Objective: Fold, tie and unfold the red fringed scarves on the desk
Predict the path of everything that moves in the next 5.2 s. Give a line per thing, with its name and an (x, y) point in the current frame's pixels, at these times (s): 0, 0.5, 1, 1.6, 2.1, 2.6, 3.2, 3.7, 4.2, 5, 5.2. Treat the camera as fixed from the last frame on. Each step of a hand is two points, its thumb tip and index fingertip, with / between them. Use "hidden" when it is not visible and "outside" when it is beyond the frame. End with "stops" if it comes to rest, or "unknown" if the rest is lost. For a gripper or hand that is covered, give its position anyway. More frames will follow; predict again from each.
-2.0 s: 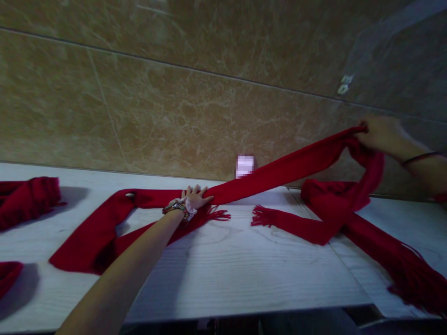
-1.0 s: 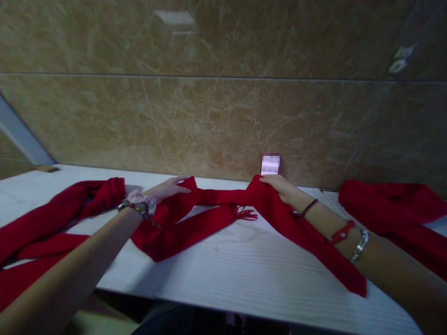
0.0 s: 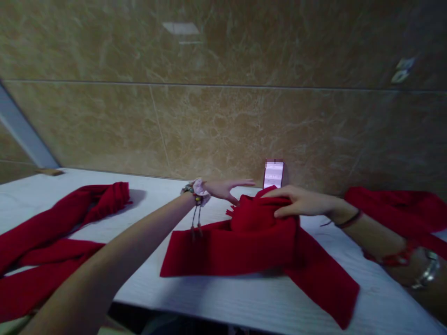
red fringed scarf: (258, 237) (333, 235) (329, 236) (283, 229) (272, 227) (282, 224) (287, 219) (276, 209) (245, 219) (260, 220) (259, 221)
right hand: (273, 216)/(255, 204) (385, 171)/(365, 163) (340, 187)/(330, 180) (229, 206)/(223, 194) (224, 182)/(226, 180) (236, 142)/(236, 143) (353, 140)/(353, 132) (394, 63)/(391, 61) (356, 174)/(359, 175) (369, 191)/(370, 191) (363, 214)/(359, 209)

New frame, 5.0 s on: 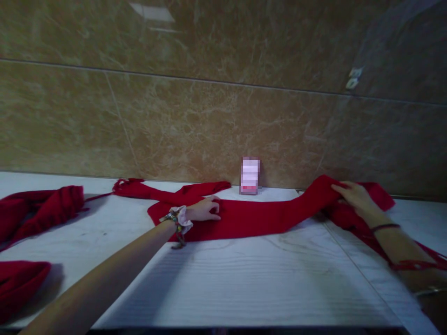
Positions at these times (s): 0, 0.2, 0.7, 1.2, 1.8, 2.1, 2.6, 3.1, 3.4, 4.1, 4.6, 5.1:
red fringed scarf: (236, 219) (235, 220) (217, 231) (209, 233) (213, 242) (205, 229) (214, 221) (219, 224) (223, 223) (223, 222) (219, 213) (219, 212)
left hand: (219, 220)/(215, 217) (215, 216)/(211, 216) (185, 220)/(179, 222) (155, 237)/(152, 230) (127, 261)/(131, 250) (123, 202)/(116, 207) (90, 189)/(98, 188) (92, 173)/(98, 178) (117, 185)/(126, 181) (169, 204)/(166, 210) (169, 195)/(166, 200) (160, 199)/(159, 199)
right hand: (330, 185)/(331, 185) (326, 205)/(323, 201) (312, 213)/(307, 210) (253, 221)/(253, 223) (278, 224)/(278, 226) (267, 223)/(269, 227) (278, 223)/(277, 226) (282, 222)/(281, 224) (282, 220)/(285, 225) (282, 217)/(280, 219) (284, 210)/(286, 215) (284, 204)/(287, 210)

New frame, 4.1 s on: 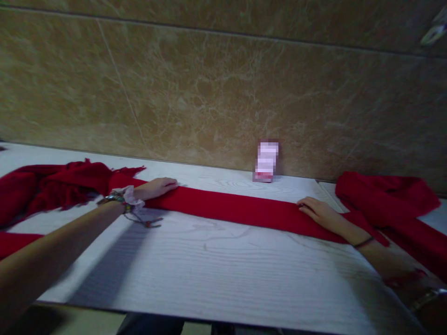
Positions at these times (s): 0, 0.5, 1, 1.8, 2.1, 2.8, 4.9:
red fringed scarf: (234, 208) (230, 198) (229, 197) (236, 205) (236, 202) (234, 204) (190, 203)
left hand: (178, 186)/(175, 191) (178, 176)/(175, 181) (169, 180)/(168, 179) (188, 195)/(196, 184) (192, 207)/(199, 197) (178, 203)/(193, 194) (33, 179)/(46, 169)
right hand: (299, 208)/(296, 209) (302, 200)/(302, 205) (301, 194)/(303, 201) (346, 203)/(342, 197) (331, 200)/(324, 189) (333, 219)/(314, 211) (226, 225)/(214, 210)

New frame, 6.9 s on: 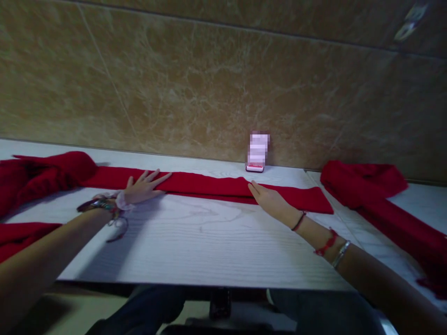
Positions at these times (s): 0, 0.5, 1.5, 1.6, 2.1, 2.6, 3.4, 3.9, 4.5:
left hand: (165, 187)/(169, 174) (172, 191)/(182, 177) (175, 192)/(186, 181) (175, 191)/(186, 182) (171, 188)/(180, 177) (180, 192)/(191, 184) (196, 194)/(205, 183) (188, 195)/(199, 182) (181, 197)/(192, 180)
right hand: (262, 193)/(248, 185) (255, 208)/(260, 186) (335, 212)/(321, 196) (335, 218)/(314, 202) (341, 215)/(322, 198) (340, 214)/(321, 197) (329, 217)/(311, 201) (338, 218)/(315, 206) (256, 211)/(244, 199)

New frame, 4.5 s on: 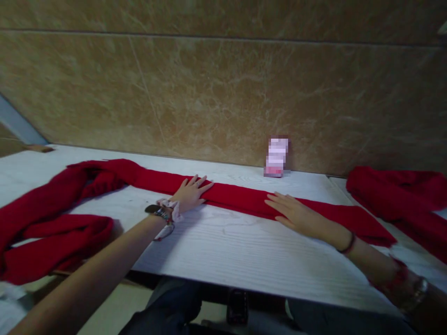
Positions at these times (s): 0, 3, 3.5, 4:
red fringed scarf: (227, 197) (239, 200) (247, 202) (257, 191)
left hand: (203, 199)/(213, 183) (199, 197)/(206, 186) (218, 207)/(225, 199) (258, 208)/(260, 195)
right hand: (277, 217)/(264, 204) (315, 200)/(310, 200) unknown

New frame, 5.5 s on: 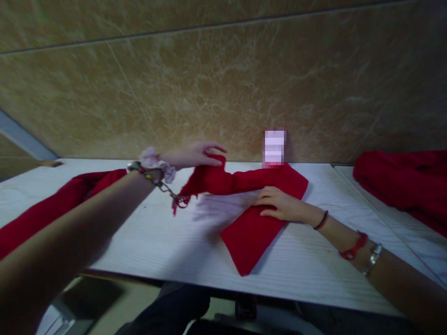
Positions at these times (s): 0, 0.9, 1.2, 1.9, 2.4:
red fringed scarf: (258, 191) (257, 199) (257, 208) (255, 197) (267, 204)
left hand: (220, 165)/(224, 155) (228, 180)/(233, 157) (265, 186)/(266, 200) (251, 187)/(253, 193) (250, 192)/(249, 188)
right hand: (260, 213)/(253, 207) (269, 203)/(268, 206) (267, 187)/(268, 186) (262, 218)/(260, 202) (302, 215)/(302, 195)

